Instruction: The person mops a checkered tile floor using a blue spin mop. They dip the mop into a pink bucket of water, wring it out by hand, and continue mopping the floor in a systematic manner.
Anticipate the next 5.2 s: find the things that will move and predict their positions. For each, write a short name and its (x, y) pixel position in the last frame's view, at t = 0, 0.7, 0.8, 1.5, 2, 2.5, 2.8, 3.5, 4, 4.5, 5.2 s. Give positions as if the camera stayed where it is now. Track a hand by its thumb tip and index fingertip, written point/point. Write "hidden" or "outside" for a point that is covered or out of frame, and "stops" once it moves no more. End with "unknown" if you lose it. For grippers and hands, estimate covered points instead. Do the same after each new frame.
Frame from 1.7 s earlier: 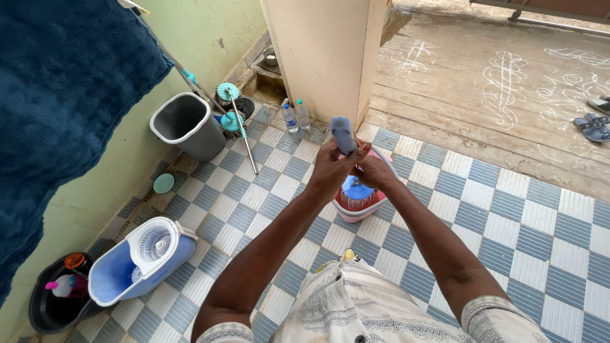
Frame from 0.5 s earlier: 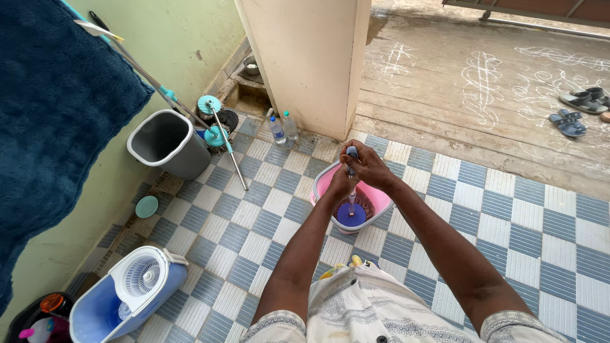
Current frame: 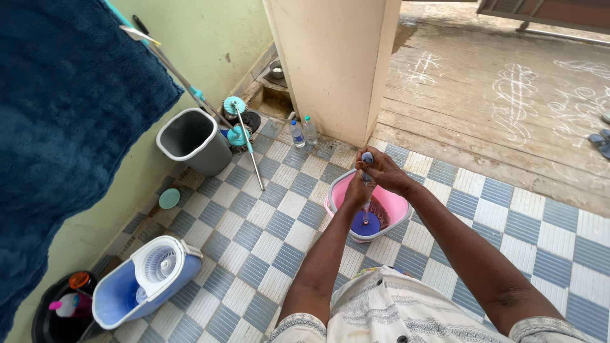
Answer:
blue spin mop with steel handle: (365, 220) (387, 203) (388, 203) (395, 202) (399, 200) (400, 198) (396, 200) (401, 201) stops
left hand: (379, 180)/(371, 169) (388, 149)/(381, 143) (386, 150)/(378, 145) (397, 154)/(386, 148) (403, 159)/(388, 143) (401, 150)/(392, 139) (394, 161)/(382, 143) (393, 159)/(387, 155) (396, 161)/(386, 149) (392, 156)/(383, 150) (389, 156)/(380, 148)
right hand: (357, 163)/(358, 163) (378, 139)/(374, 125) (377, 142)/(376, 128) (383, 146)/(382, 137) (391, 153)/(392, 142) (394, 137)/(397, 126) (389, 153)/(390, 145) (389, 149)/(391, 140) (390, 155)/(390, 145) (387, 148)/(388, 139) (387, 149)/(387, 140)

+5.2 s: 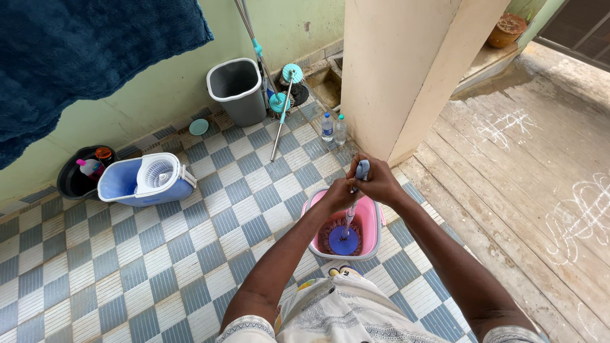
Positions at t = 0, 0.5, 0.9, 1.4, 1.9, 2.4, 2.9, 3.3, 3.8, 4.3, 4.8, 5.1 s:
blue spin mop with steel handle: (344, 237) (342, 235) (344, 234) (345, 232) (348, 237) (346, 231) (345, 227) (346, 224) (353, 218) stops
left hand: (366, 191)/(364, 178) (366, 189)/(363, 187) (362, 196)/(359, 190) (368, 179)/(357, 183) (377, 161)/(363, 161) (365, 166)/(360, 142) (357, 207)/(346, 182) (361, 180)/(363, 180) (363, 161)/(355, 164) (360, 145)/(351, 152) (350, 140)/(344, 145) (333, 155)/(324, 145)
right hand: (349, 182)/(353, 173) (348, 177)/(353, 168) (344, 180)/(347, 165) (367, 211)/(372, 198) (351, 220)/(359, 205) (339, 203)/(344, 200) (339, 184)/(347, 177) (351, 177)/(354, 164) (356, 201)/(363, 184) (343, 200)/(348, 183) (338, 196)/(341, 190) (335, 196)/(339, 190)

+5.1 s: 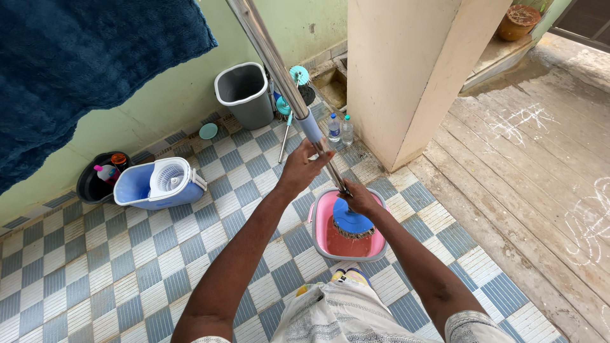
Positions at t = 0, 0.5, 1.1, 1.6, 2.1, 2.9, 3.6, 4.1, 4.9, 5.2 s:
blue spin mop with steel handle: (352, 213) (356, 214) (360, 221) (347, 198) (366, 186) (381, 172) (383, 165) (380, 165) (377, 163) (375, 166)
left hand: (331, 154)/(323, 144) (359, 225)/(360, 217) (348, 208)/(347, 205) (325, 204)/(326, 205) (344, 205)/(340, 200) (364, 193)/(354, 196) (367, 192)/(359, 195) (362, 193)/(354, 197) (356, 191)/(349, 195) (353, 191)/(347, 192)
right hand: (338, 195)/(342, 189) (333, 191)/(335, 181) (332, 194)/(324, 180) (391, 205)/(393, 203) (383, 215)/(380, 220) (399, 213)/(380, 191) (408, 188)/(397, 172) (396, 182)/(390, 169) (405, 181)/(394, 164) (396, 190)/(387, 173)

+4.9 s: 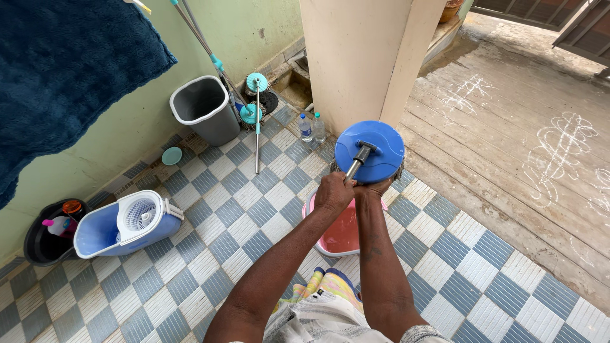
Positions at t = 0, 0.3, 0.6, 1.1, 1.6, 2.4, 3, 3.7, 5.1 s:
right hand: (394, 164)/(380, 149) (388, 173)/(375, 159) (395, 190)/(383, 171) (396, 179)/(384, 162) (394, 171)/(383, 164) (399, 181)/(385, 173) (395, 170)/(389, 163) (407, 159)/(388, 153) (394, 157)/(378, 152)

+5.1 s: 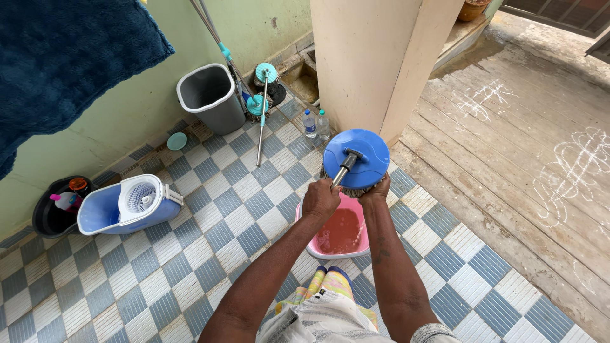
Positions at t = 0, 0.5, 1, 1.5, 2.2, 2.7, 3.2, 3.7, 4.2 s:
blue spin mop with steel handle: (353, 159) (359, 158) (364, 155) (363, 160) (363, 172) (362, 169) (360, 167) (342, 164) (345, 169)
left hand: (340, 188)/(333, 192) (344, 189)/(339, 193) (348, 186)/(343, 188) (347, 194)/(343, 200) (345, 202)/(340, 208) (342, 201)/(340, 206) (341, 198)/(337, 202) (327, 197)/(327, 203) (329, 203)/(328, 206)
right hand: (383, 164)/(369, 157) (377, 201)/(358, 190) (349, 180)/(330, 171) (351, 169)/(338, 158) (352, 169)/(341, 166) (355, 164)/(344, 161) (351, 174)/(340, 172) (392, 185)/(379, 182) (402, 161)/(376, 164)

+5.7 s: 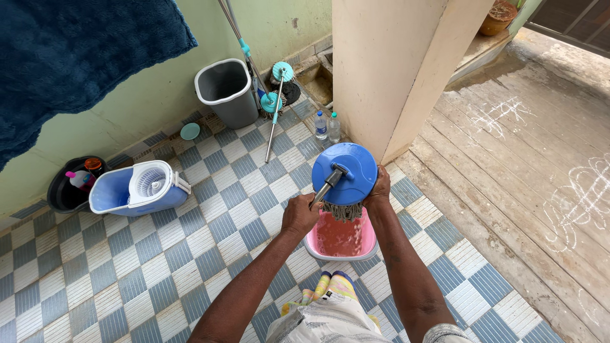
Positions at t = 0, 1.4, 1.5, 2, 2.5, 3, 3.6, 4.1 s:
blue spin mop with steel handle: (339, 174) (336, 191) (337, 191) (340, 193) (336, 197) (333, 200) (332, 200) (339, 208)
left hand: (319, 204)/(318, 207) (312, 207)/(304, 214) (313, 207)/(306, 213) (314, 211)/(307, 214) (309, 216)/(302, 219) (304, 219)/(299, 220) (308, 217)/(301, 217) (310, 225)/(304, 226)
right hand: (376, 165)/(373, 168) (376, 155)/(349, 171) (376, 153)/(351, 173) (363, 156)/(349, 170) (353, 167)/(344, 172) (345, 179)/(342, 180) (357, 169)/(344, 176) (353, 163)/(342, 177)

